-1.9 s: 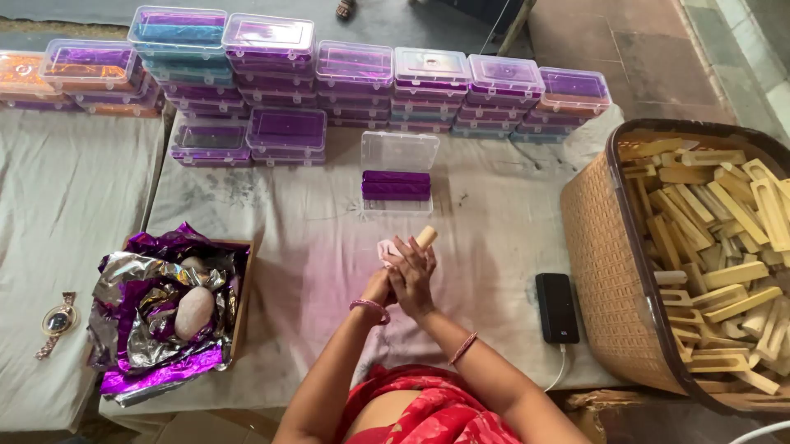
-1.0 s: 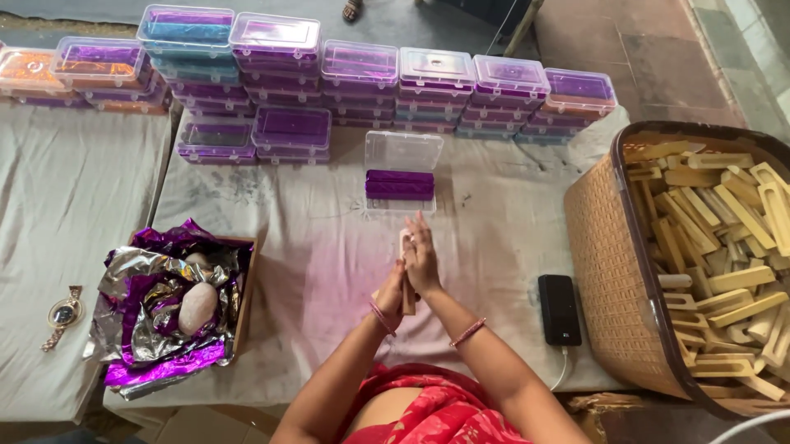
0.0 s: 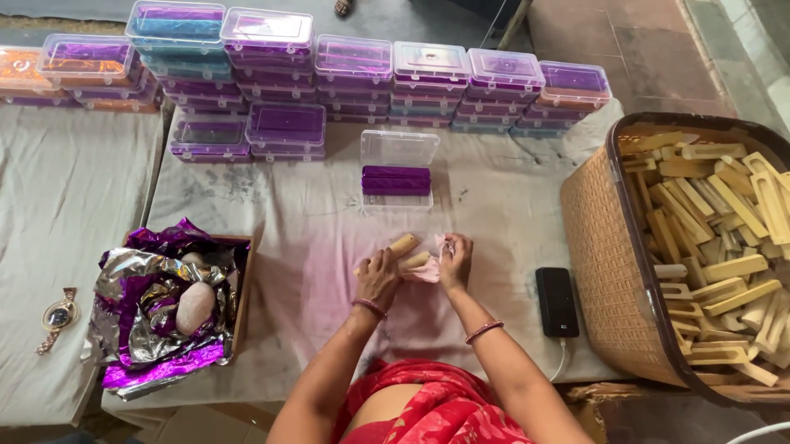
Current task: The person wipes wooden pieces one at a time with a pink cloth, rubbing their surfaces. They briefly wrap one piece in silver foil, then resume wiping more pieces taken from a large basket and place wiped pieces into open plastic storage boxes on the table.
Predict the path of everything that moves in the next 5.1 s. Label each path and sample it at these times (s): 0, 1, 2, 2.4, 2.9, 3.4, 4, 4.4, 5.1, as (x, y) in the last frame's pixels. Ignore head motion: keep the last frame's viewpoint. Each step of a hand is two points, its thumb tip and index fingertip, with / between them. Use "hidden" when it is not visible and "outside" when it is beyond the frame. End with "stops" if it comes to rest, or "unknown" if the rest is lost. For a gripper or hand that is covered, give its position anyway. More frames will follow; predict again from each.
pink cloth: (432, 263) (407, 254) (408, 249) (403, 262) (402, 261) (403, 260) (462, 231) (461, 243) (461, 243)
slotted wooden piece: (410, 264) (390, 276) (385, 280) (388, 280) (386, 279) (387, 280) (391, 261) (410, 257) (385, 246)
slotted wooden piece: (393, 250) (376, 263) (376, 263) (376, 263) (376, 263) (376, 263) (376, 263) (386, 258) (391, 253)
left hand: (396, 274)/(391, 257) (387, 260)/(396, 265) (380, 258)/(393, 267) (377, 254)/(393, 266) (371, 250)/(396, 271) (374, 251)/(396, 271) (381, 263)/(396, 271) (404, 265)/(397, 258) (395, 258)/(376, 239)
right hand: (446, 246)/(447, 236) (412, 257)/(405, 248) (401, 257)/(397, 254) (399, 258)/(404, 255) (399, 256)/(402, 253) (405, 256)/(402, 256) (436, 241)/(440, 234) (407, 254)/(405, 248) (398, 275)/(398, 246)

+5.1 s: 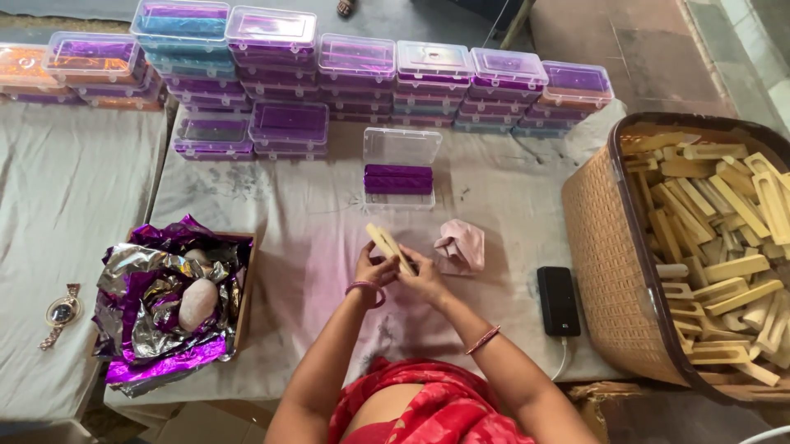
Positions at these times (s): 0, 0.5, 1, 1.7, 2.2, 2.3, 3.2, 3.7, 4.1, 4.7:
pink cloth: (460, 245) (460, 245) (452, 239) (409, 259) (431, 253) (423, 256) (392, 257) (450, 247) (411, 254) (432, 251)
slotted wooden piece: (385, 245) (396, 266) (404, 261) (383, 273) (398, 269) (390, 271) (416, 263) (407, 264) (378, 272) (398, 264)
slotted wooden piece: (391, 252) (396, 268) (405, 263) (402, 267) (401, 269) (393, 270) (420, 264) (410, 267) (407, 268) (402, 269)
left hand: (396, 257)/(377, 239) (378, 275)/(383, 255) (382, 276)/(380, 261) (380, 280)/(378, 265) (386, 281)/(383, 264) (382, 279)/(380, 265) (373, 272)/(373, 261) (383, 277)/(379, 261) stops
right hand: (399, 274)/(399, 245) (418, 273)/(406, 258) (448, 239)/(446, 232) (388, 277)/(388, 266) (423, 268)/(422, 255) (406, 272)/(403, 259) (375, 282)/(372, 267) (451, 246)/(453, 248) (384, 276)/(384, 259) (425, 254)/(419, 244)

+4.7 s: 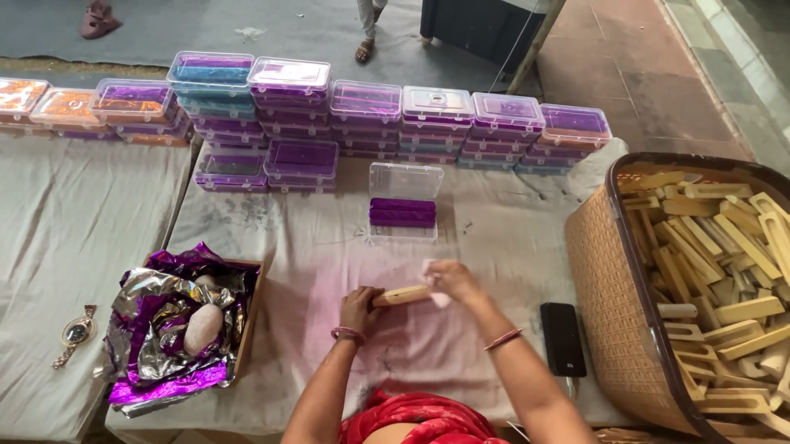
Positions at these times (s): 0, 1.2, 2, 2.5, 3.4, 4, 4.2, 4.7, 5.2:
pink cloth: (436, 282) (433, 285) (390, 284) (429, 296) (443, 274) (438, 277) (442, 267) (443, 299) (414, 279)
slotted wooden piece: (402, 295) (394, 285) (404, 256) (412, 304) (410, 292) (408, 317) (409, 300) (423, 309) (397, 291)
slotted wooden piece: (402, 298) (396, 286) (407, 258) (413, 307) (412, 294) (411, 320) (412, 301) (424, 313) (416, 309)
left hand: (384, 308)/(382, 291) (389, 287)/(388, 280) (386, 269)/(402, 272) (408, 295)/(416, 292) (401, 289)/(413, 288) (411, 302)/(423, 301) (406, 296)/(412, 286) (424, 312)/(427, 302) (407, 322)/(403, 292)
right hand: (430, 285)/(424, 276) (437, 285)/(436, 275) (385, 303)/(382, 291) (415, 266)/(412, 277) (463, 253)/(469, 230) (433, 273)/(433, 274) (444, 268)/(442, 265) (440, 274)/(444, 284) (397, 292)/(396, 280)

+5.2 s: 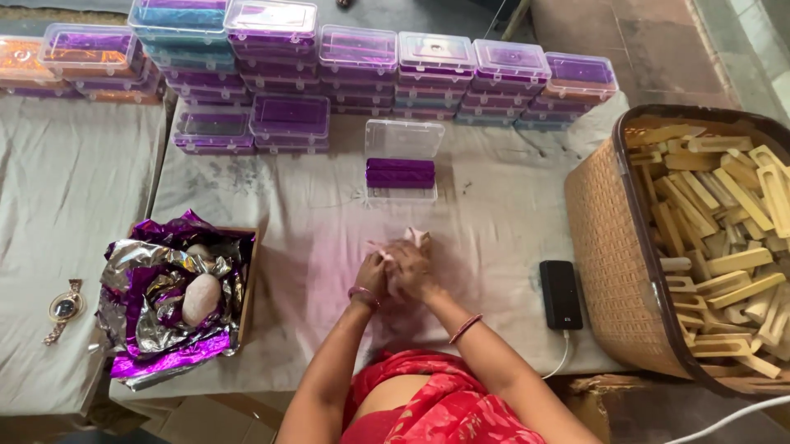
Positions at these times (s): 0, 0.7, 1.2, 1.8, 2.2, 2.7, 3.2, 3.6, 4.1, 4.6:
pink cloth: (407, 244) (426, 251) (395, 252) (449, 239) (416, 249) (450, 244) (436, 242) (416, 248) (448, 247) (423, 247)
slotted wooden piece: (390, 257) (397, 266) (424, 261) (414, 265) (394, 266) (408, 261) (398, 262) (385, 264) (415, 263) (415, 242)
slotted wooden piece: (409, 274) (397, 270) (424, 263) (414, 269) (394, 269) (408, 264) (398, 265) (406, 266) (415, 266) (416, 243)
left hand: (401, 287)/(396, 257) (389, 273)/(387, 243) (388, 277)/(389, 260) (394, 280)/(393, 264) (390, 275)/(390, 259) (391, 273)/(392, 256) (385, 273)/(383, 247) (384, 275)/(384, 250) (395, 278)/(400, 261) (411, 254)/(416, 245)
right hand: (390, 258)/(389, 246) (414, 270)/(406, 254) (389, 277)/(387, 251) (450, 256)/(450, 230) (418, 269)/(401, 250) (437, 252)/(436, 232) (421, 263)/(410, 245) (405, 268)/(393, 251) (443, 265)/(433, 246) (426, 257)/(431, 238)

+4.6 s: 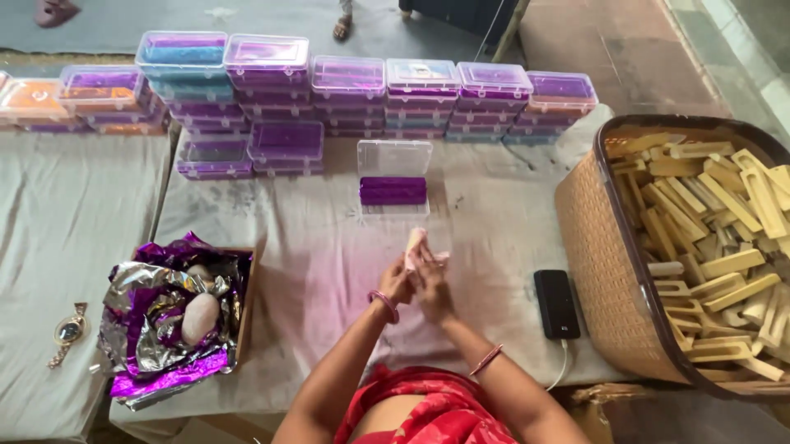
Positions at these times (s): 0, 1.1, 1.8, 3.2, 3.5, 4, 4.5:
pink cloth: (421, 254) (399, 246) (445, 226) (421, 231) (426, 234) (464, 237) (421, 260)
slotted wooden piece: (415, 250) (388, 246) (429, 270) (411, 266) (402, 276) (426, 268) (393, 279)
slotted wooden piece: (416, 252) (391, 246) (431, 271) (413, 270) (404, 279) (427, 271) (394, 281)
left hand: (411, 262)/(416, 253) (392, 260)/(391, 253) (419, 275)/(424, 263) (391, 273)/(391, 264) (397, 266)/(412, 255) (415, 280)/(417, 265) (391, 286)/(384, 271)
right hand: (424, 264)/(429, 244) (398, 260)/(403, 238) (444, 239)/(443, 227) (432, 250)/(424, 236) (420, 253)/(418, 233) (443, 237)/(441, 238) (424, 279)/(407, 258)

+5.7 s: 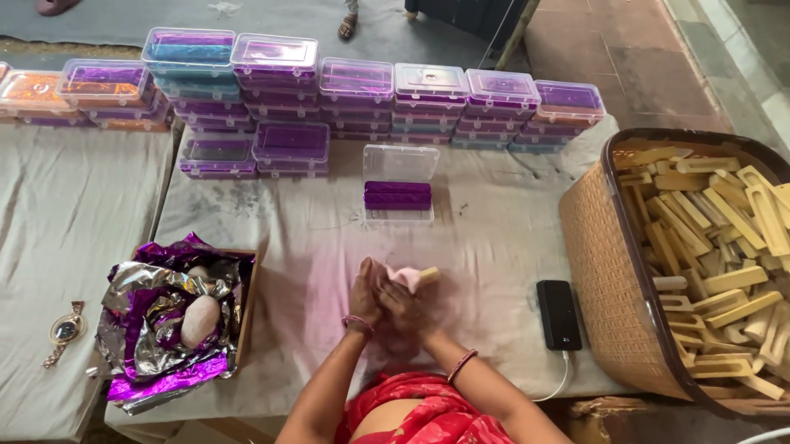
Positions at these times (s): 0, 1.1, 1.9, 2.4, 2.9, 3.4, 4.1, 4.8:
pink cloth: (399, 277) (434, 262) (428, 235) (425, 241) (409, 266) (440, 248) (406, 275) (502, 261)
slotted wooden piece: (416, 279) (406, 283) (417, 274) (404, 287) (399, 255) (406, 299) (411, 257) (406, 266)
slotted wooden piece: (416, 281) (407, 285) (419, 275) (405, 288) (401, 256) (409, 302) (413, 258) (410, 267)
left hand: (381, 294)/(369, 258) (399, 294)/(396, 271) (403, 279)/(413, 275) (396, 272)/(412, 266) (385, 267)/(403, 268) (401, 289)/(416, 293) (405, 273)/(406, 257) (392, 284)/(394, 260)
right hand: (410, 289)/(396, 275) (429, 289)/(417, 271) (451, 232)/(443, 227) (407, 262)/(407, 255) (393, 298)/(392, 272) (423, 253)/(428, 260) (420, 270)/(413, 265) (424, 286)/(412, 259)

